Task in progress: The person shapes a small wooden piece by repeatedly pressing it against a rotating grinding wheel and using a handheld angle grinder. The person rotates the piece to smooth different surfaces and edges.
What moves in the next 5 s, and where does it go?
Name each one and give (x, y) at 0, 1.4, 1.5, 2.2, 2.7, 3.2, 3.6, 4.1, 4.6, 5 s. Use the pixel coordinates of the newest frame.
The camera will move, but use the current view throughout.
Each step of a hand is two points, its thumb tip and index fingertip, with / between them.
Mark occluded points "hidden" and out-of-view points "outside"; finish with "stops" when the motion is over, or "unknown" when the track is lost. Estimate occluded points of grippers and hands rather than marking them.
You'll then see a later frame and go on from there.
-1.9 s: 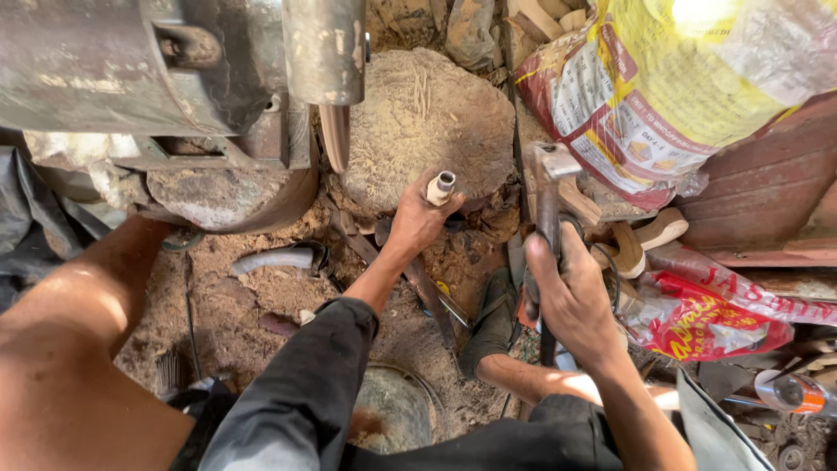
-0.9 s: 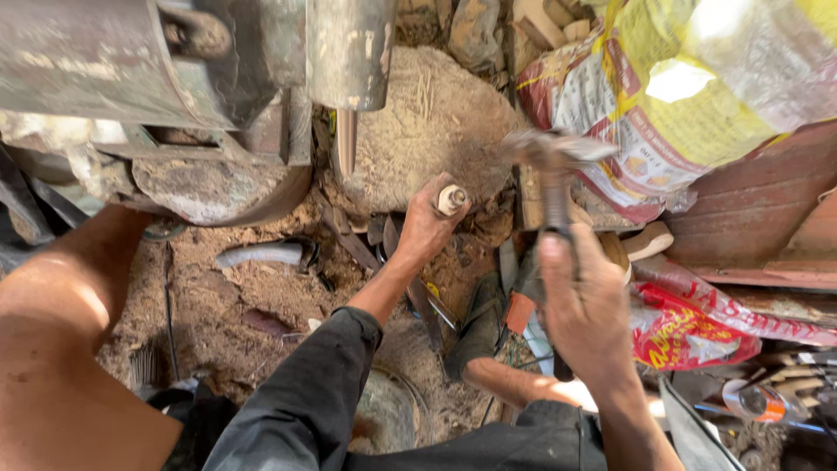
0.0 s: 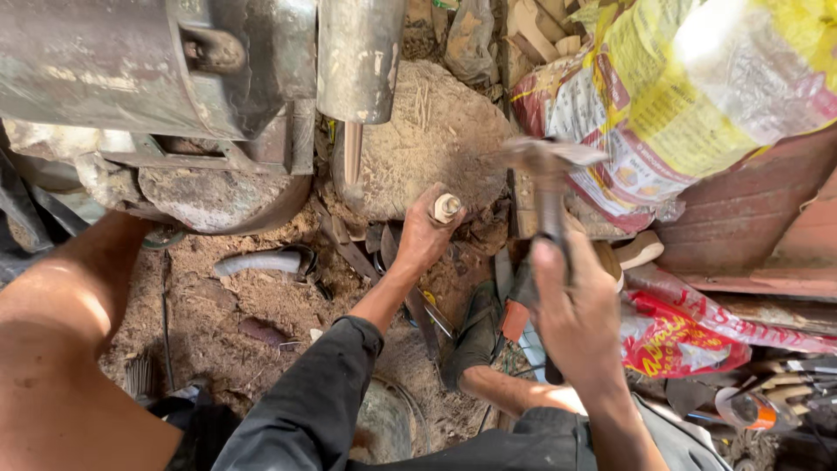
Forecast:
wooden handle with metal ferrule: (443, 211) (439, 214) (439, 212) (428, 204) (437, 233) (433, 201) (441, 199) (438, 195) (444, 225) (431, 249)
hammer with dark handle: (551, 238) (564, 248) (566, 288) (526, 293) (494, 332) (580, 251) (567, 254) (575, 260) (466, 325) (439, 307)
left hand: (464, 212)/(440, 183) (461, 213)/(436, 189) (461, 213)/(436, 186) (453, 212)/(429, 185) (453, 225)/(446, 208) (461, 208)/(455, 195) (466, 207)/(460, 178) (463, 211)/(451, 185) (469, 225)/(453, 195) (455, 249)/(437, 212)
right hand: (548, 260)/(542, 272) (560, 260)/(551, 278) (529, 283)/(529, 284) (510, 267)/(507, 279) (473, 295)/(475, 311) (553, 254)/(545, 267) (505, 237)/(517, 250) (521, 248)/(524, 265) (452, 309)/(464, 313) (526, 275)/(546, 282)

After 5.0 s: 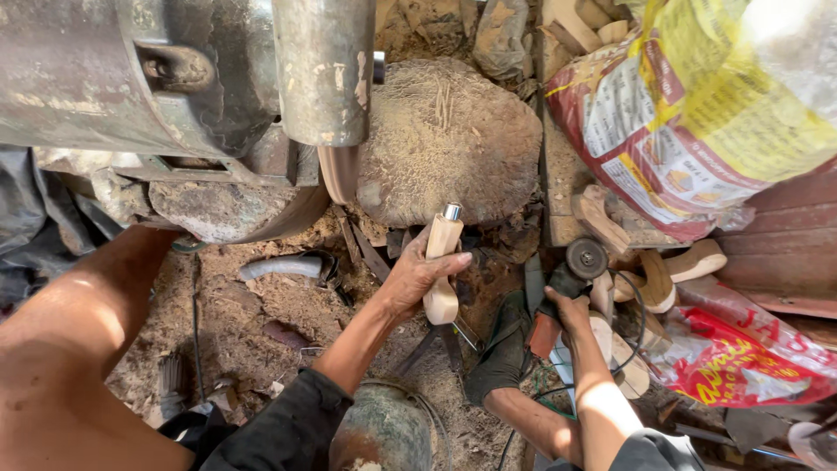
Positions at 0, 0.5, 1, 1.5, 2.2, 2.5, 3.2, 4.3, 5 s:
wooden handle with metal ferrule: (441, 263) (442, 265) (460, 211) (468, 185) (497, 217) (514, 250) (480, 264) (414, 259) (450, 265)
hammer with dark handle: (425, 343) (425, 343) (481, 327) hidden (555, 312) hidden hidden (222, 282) outside
left hand: (465, 264)/(450, 222) (463, 253)/(447, 224) (487, 219)/(463, 182) (490, 198)/(485, 175) (521, 227)/(515, 189) (502, 269)/(531, 219) (502, 289)/(483, 241) (422, 253)/(415, 248) (486, 274)/(469, 246)
right hand: (549, 286)/(572, 294) (527, 292)/(544, 298) (470, 281)/(472, 301) (515, 210)/(530, 221) (596, 227)/(572, 257) (584, 274)/(569, 305) (548, 322)/(540, 346) (427, 238)/(440, 245) (554, 272)/(550, 299)

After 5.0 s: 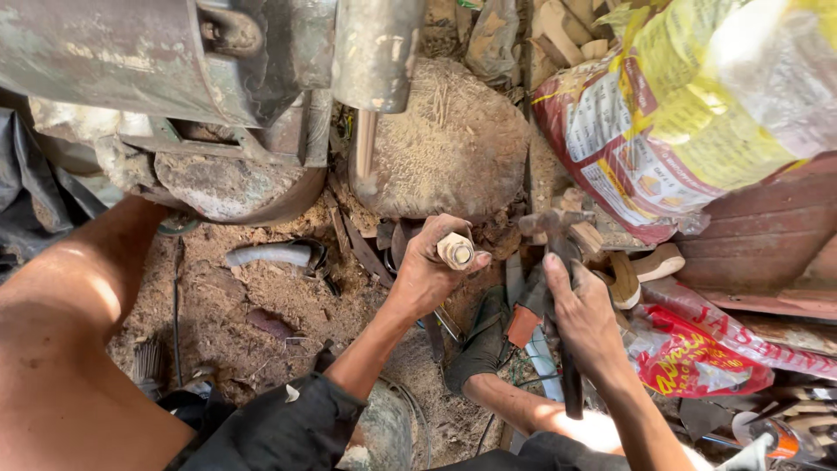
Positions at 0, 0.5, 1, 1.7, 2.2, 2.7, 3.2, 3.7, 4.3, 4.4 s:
wooden handle with metal ferrule: (454, 251) (458, 256) (388, 253) (393, 253) (431, 244) (469, 267) (463, 249) (473, 256) (452, 253) (437, 248)
hammer with dark handle: (562, 298) (635, 408) (406, 234) (340, 206) (482, 284) (468, 342) (463, 343) (463, 348) (465, 348) (466, 335)
left hand: (488, 261)/(472, 234) (484, 262)/(463, 233) (401, 246)/(393, 245) (402, 243)/(397, 248) (454, 259)/(442, 229) (497, 290)/(490, 252) (485, 266)/(472, 232) (494, 276)/(482, 239) (478, 264)/(457, 248) (457, 255)/(441, 244)
right hand: (552, 260)/(546, 287) (532, 283)/(525, 306) (463, 230)/(459, 246) (409, 223)/(424, 229) (487, 252)/(490, 277) (450, 314)/(461, 328) (444, 328)/(458, 332) (439, 332)/(457, 331) (444, 330)/(459, 332) (449, 321)/(454, 332)

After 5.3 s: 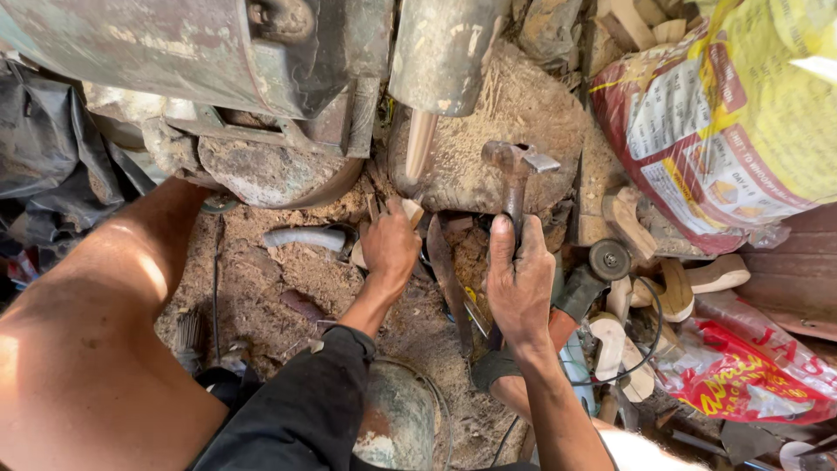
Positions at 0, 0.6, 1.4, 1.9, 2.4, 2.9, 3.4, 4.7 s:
wooden handle with metal ferrule: (390, 229) (388, 229) (496, 238) (498, 244) (515, 272) (501, 281) (521, 325) (394, 205)
hammer with dark handle: (507, 235) (460, 256) (503, 318) (478, 325) (466, 332) stops
orange and black angle grinder: (579, 294) (579, 294) (579, 294) (579, 294) (588, 284) (641, 258) (650, 277) (465, 283)
left hand: (398, 219)/(395, 205) (397, 221)/(397, 209) (533, 263)/(514, 227) (538, 261)/(520, 232) (533, 272)/(526, 235) (541, 292)/(514, 247) (556, 369)/(553, 320) (405, 210)/(394, 189)
right hand: (503, 227)/(499, 239) (449, 223)/(449, 233) (498, 292)/(509, 302) (471, 303)/(480, 311) (567, 279)/(577, 286) (648, 237)/(614, 233) (614, 253)/(587, 241) (455, 290)/(476, 257)

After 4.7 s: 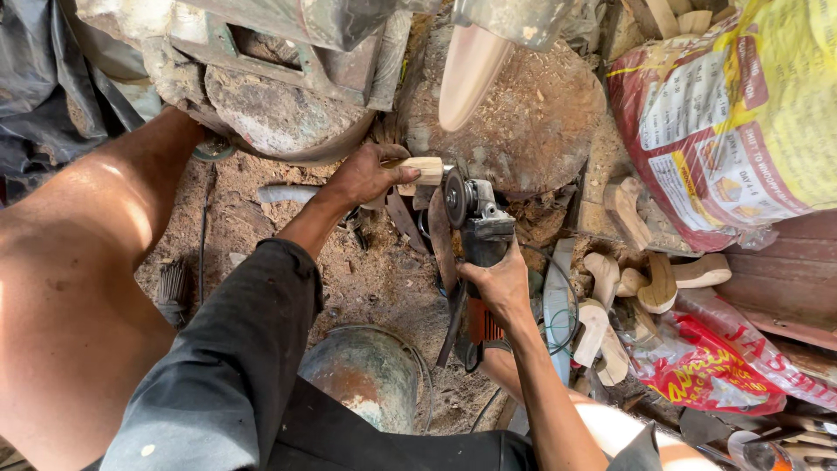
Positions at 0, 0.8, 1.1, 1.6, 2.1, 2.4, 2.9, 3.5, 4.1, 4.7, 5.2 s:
wooden handle with metal ferrule: (405, 173) (405, 168) (404, 167) (407, 166) (409, 165) (409, 167) (413, 154) (407, 154) stops
orange and black angle grinder: (485, 255) (455, 230) (446, 217) (461, 203) (491, 211) (522, 209) (551, 200) (477, 180) (466, 171) (471, 181) (437, 173)
left hand: (418, 178)/(405, 156) (416, 176)/(408, 154) (416, 176)/(414, 153) (420, 175)/(417, 151) (421, 178)/(420, 155) (422, 178)/(420, 160) (418, 166)/(418, 140) (413, 167)/(419, 146) (390, 180)/(416, 147) (414, 173)/(421, 155) (412, 176)/(425, 158)
right hand: (461, 266)/(484, 236) (459, 263)/(481, 234) (457, 262)/(480, 235) (458, 260)/(482, 232) (458, 256)/(485, 230) (462, 250)/(485, 225) (465, 251)/(490, 223) (457, 251)/(483, 223) (458, 241)/(482, 213) (463, 245)/(489, 219) (458, 250)/(486, 223)

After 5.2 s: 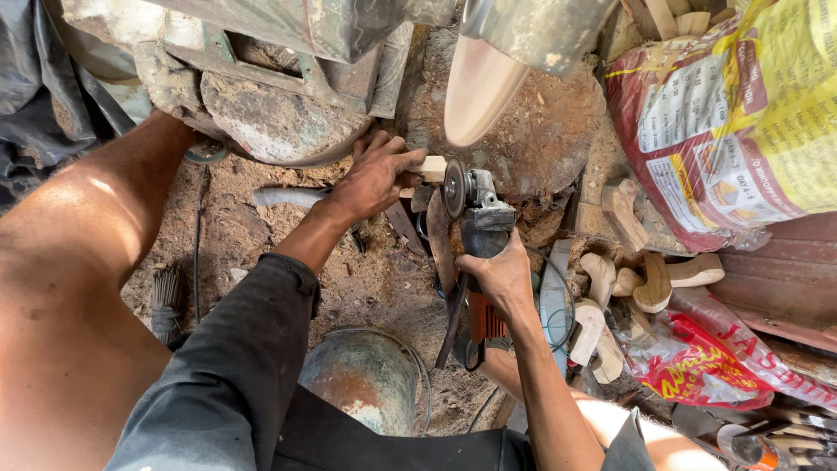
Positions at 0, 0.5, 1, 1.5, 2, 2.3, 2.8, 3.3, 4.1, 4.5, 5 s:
wooden handle with metal ferrule: (407, 167) (408, 166) (404, 162) (405, 160) (404, 164) (398, 169) (398, 155) (401, 158) (466, 220) (517, 301) (528, 307)
orange and black angle grinder: (485, 247) (489, 236) (488, 250) (485, 252) (490, 239) (501, 238) (485, 253) (487, 246) (552, 236) (553, 266) (564, 270)
left hand: (413, 184)/(426, 165) (399, 196)/(427, 161) (404, 163)/(432, 159) (402, 166)/(432, 155) (397, 168)/(433, 160) (418, 185)/(415, 166) (410, 165)/(424, 148) (412, 170)/(428, 151) (482, 234)/(463, 204) (525, 340)/(526, 272) (532, 350)/(537, 283)
right hand: (461, 261)/(488, 232) (465, 246)/(486, 219) (464, 264)/(489, 233) (461, 264)/(489, 235) (467, 249)/(489, 223) (475, 251)/(493, 227) (461, 266)/(486, 238) (461, 258)/(484, 229) (550, 226)/(540, 223) (555, 253)/(543, 252) (564, 262)/(552, 262)

